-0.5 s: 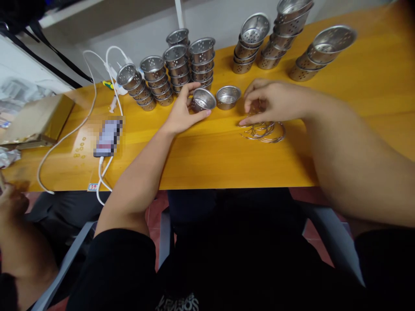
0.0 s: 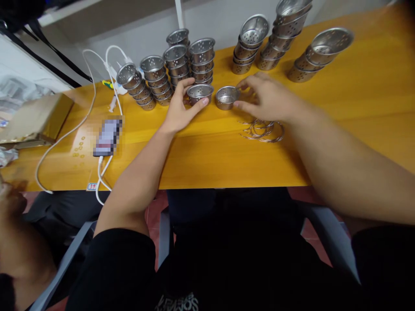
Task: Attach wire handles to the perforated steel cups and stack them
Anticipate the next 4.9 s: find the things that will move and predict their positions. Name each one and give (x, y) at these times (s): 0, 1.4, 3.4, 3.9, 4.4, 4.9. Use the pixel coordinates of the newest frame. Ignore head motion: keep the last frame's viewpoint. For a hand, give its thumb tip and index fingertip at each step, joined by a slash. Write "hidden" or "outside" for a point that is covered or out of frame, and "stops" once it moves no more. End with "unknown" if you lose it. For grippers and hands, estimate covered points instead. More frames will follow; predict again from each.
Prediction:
perforated steel cup: (200, 94) (207, 101) (223, 88) stops
perforated steel cup: (226, 98) (210, 114) (221, 104) stops
perforated steel cup: (330, 45) (330, 45) (291, 21) (212, 87) (215, 98) (213, 101)
perforated steel cup: (311, 61) (311, 61) (264, 46) (199, 102) (201, 106) (198, 107)
left hand: (205, 105)/(196, 81) (214, 112)/(207, 92) (197, 94)/(193, 70) (216, 112)/(211, 73) (221, 119)/(213, 85) (220, 121)/(216, 90)
right hand: (230, 107)/(233, 94) (215, 113)/(212, 97) (255, 67)/(270, 56) (208, 118)/(208, 101) (216, 130)/(217, 119) (218, 125)/(223, 114)

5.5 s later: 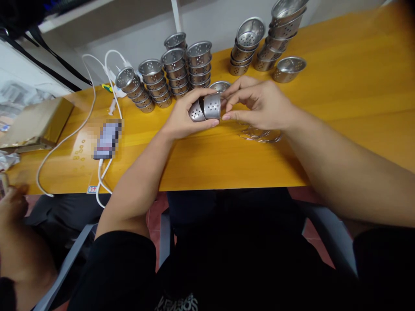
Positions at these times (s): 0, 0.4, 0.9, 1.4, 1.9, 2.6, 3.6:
perforated steel cup: (212, 106) (205, 100) (202, 97) (200, 90) (223, 87) (228, 88) (233, 84)
perforated steel cup: (197, 111) (191, 106) (197, 112) (192, 108) (195, 107) (199, 106) (207, 113)
curved wire handle: (224, 107) (228, 104) (248, 107) hidden hidden hidden hidden
left hand: (219, 126)/(216, 94) (212, 116)/(205, 89) (198, 94)/(202, 95) (190, 89)/(199, 88) unknown
right hand: (219, 123)/(223, 118) (224, 118)/(229, 111) (232, 121)/(240, 101) (224, 114)/(220, 82) (218, 109)/(218, 105) (220, 105)/(220, 103) (211, 135)/(211, 130)

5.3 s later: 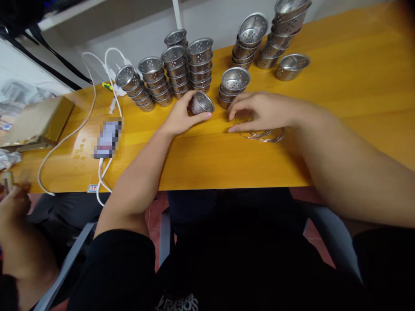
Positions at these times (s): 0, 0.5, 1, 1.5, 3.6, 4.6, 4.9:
perforated steel cup: (234, 82) (234, 82) (219, 100) (231, 83) stops
perforated steel cup: (202, 105) (198, 93) (208, 86) (215, 90) (235, 66) stops
perforated steel cup: (292, 67) (292, 67) (292, 67) (292, 67) (245, 67) (211, 106) (213, 109)
left hand: (210, 121)/(204, 95) (202, 102)/(198, 89) (204, 103)/(201, 77) (209, 108)/(206, 86) (218, 120)/(214, 90) (210, 123)/(212, 98) (211, 129)/(215, 99)

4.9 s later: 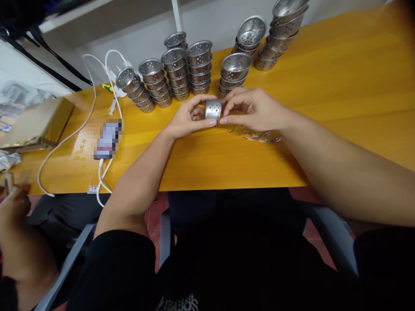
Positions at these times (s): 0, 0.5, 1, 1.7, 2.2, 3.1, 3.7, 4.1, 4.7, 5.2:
perforated steel cup: (226, 91) (226, 91) (226, 91) (226, 91) (226, 91) (226, 91) (226, 91) (223, 94) (219, 97) (220, 89)
perforated steel cup: (231, 84) (231, 84) (231, 84) (231, 84) (231, 84) (231, 84) (231, 84) (226, 86) (221, 89) (221, 81)
perforated steel cup: (235, 67) (235, 67) (235, 67) (235, 67) (235, 67) (235, 67) (235, 67) (229, 74) (222, 80) (223, 71)
perforated steel cup: (213, 110) (210, 106) (202, 98) (183, 74) (200, 78) (205, 78) (204, 79) (212, 72) (225, 62) (211, 34)
curved wire handle: (222, 110) (226, 111) (249, 109) hidden hidden hidden hidden hidden hidden hidden
left hand: (211, 130)/(215, 100) (211, 121)/(209, 98) (201, 102)/(202, 85) (187, 85)/(171, 50) (200, 94)/(185, 57) (201, 96)/(196, 63) (205, 96)/(195, 60) unknown
right hand: (216, 126)/(222, 121) (220, 118)/(227, 114) (251, 109)/(250, 110) (220, 113)/(214, 105) (210, 117)/(208, 73) (213, 115)/(209, 72) (214, 114)/(209, 73) (214, 117)/(214, 67) (216, 111)/(216, 103) (213, 114)/(217, 84)

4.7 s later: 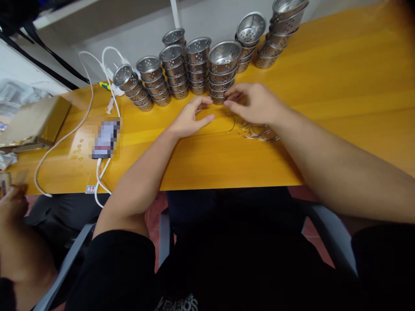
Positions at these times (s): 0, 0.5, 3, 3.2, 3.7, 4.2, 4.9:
perforated steel cup: (221, 78) (222, 69) hidden hidden hidden hidden hidden
perforated steel cup: (224, 59) (210, 30) stops
perforated steel cup: (250, 29) (250, 29) (263, 46) (236, 62) (202, 101) (203, 100) (203, 107)
left hand: (215, 119)/(212, 104) (214, 119)/(212, 107) (209, 123)/(210, 112) (210, 122)/(209, 100) (209, 118)/(205, 86) (211, 112)/(209, 95) (210, 124)/(209, 103)
right hand: (215, 110)/(215, 101) (212, 112)/(216, 82) (246, 68)/(259, 62) (224, 85)/(245, 78) (200, 119)/(210, 110) (209, 114)/(215, 110) (208, 120)/(219, 114)

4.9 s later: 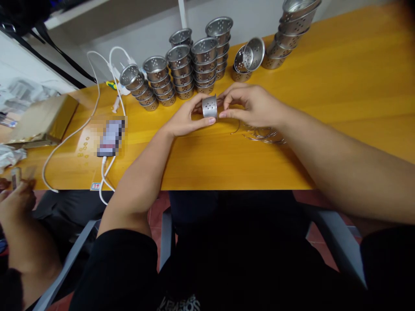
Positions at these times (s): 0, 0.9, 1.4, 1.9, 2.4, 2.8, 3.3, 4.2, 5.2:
perforated steel cup: (209, 108) (204, 106) (203, 106) (204, 105) (200, 107) (197, 109) stops
perforated steel cup: (254, 54) (254, 54) (254, 54) (256, 48) (203, 97) (205, 101) (207, 101) (207, 105) (202, 99)
curved wire handle: (221, 105) (228, 115) (235, 118) (235, 118) hidden hidden hidden hidden hidden
left hand: (215, 125)/(214, 103) (210, 117)/(201, 98) (210, 118)/(201, 97) (208, 119)/(199, 93) (212, 115)/(206, 75) (215, 122)/(212, 85) (217, 121)/(214, 85) (215, 124)/(214, 90) (205, 113)/(198, 85)
right hand: (214, 121)/(224, 115) (220, 125)/(229, 117) (235, 91)/(236, 82) (234, 89)/(235, 70) (207, 127)/(199, 113) (216, 118)/(208, 114) (213, 122)/(214, 115) (223, 119)/(220, 114) (215, 121)/(210, 103)

